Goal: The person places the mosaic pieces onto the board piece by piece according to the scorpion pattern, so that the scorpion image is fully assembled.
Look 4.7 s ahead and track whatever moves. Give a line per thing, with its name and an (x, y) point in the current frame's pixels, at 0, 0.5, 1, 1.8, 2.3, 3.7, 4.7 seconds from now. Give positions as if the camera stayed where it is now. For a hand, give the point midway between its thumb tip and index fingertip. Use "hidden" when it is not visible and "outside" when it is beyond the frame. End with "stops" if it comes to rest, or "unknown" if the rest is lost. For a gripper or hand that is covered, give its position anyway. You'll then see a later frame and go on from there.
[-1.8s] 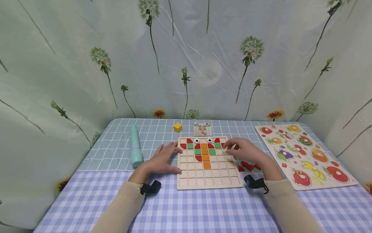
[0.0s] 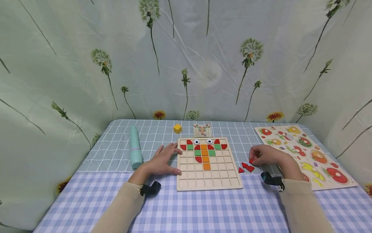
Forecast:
red quarter-circle mosaic piece: (252, 161) (240, 152) (229, 153) (214, 158) stops
right hand: (251, 163) (238, 155) (226, 154) (212, 159) (212, 159) (248, 169) (245, 166)

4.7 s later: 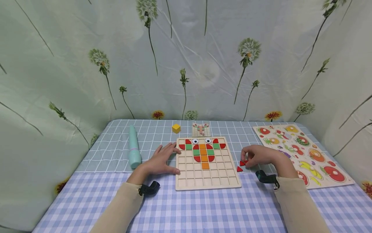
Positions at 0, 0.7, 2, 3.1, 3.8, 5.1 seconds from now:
red quarter-circle mosaic piece: (246, 162) hidden (215, 168) (207, 173) stops
right hand: (244, 165) (234, 159) (214, 172) (205, 176) (213, 169) (238, 164)

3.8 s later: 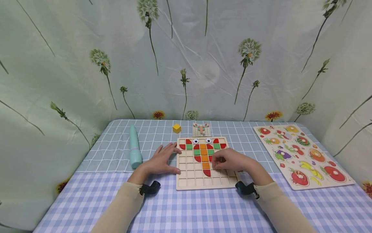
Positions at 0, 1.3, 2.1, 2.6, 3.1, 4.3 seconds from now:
red triangle mosaic piece: hidden (242, 163) (236, 157) (233, 152) (227, 155) (214, 167)
right hand: (213, 169) (238, 164) (236, 157) (231, 153) (225, 156) (212, 167)

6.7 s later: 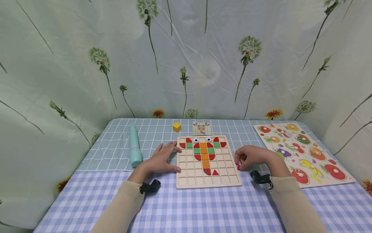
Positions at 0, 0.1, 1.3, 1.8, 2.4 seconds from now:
red triangle mosaic piece: (239, 168) (239, 168) (224, 166) (218, 176) (216, 179)
right hand: (238, 168) (238, 168) (223, 167) (217, 176) (216, 178)

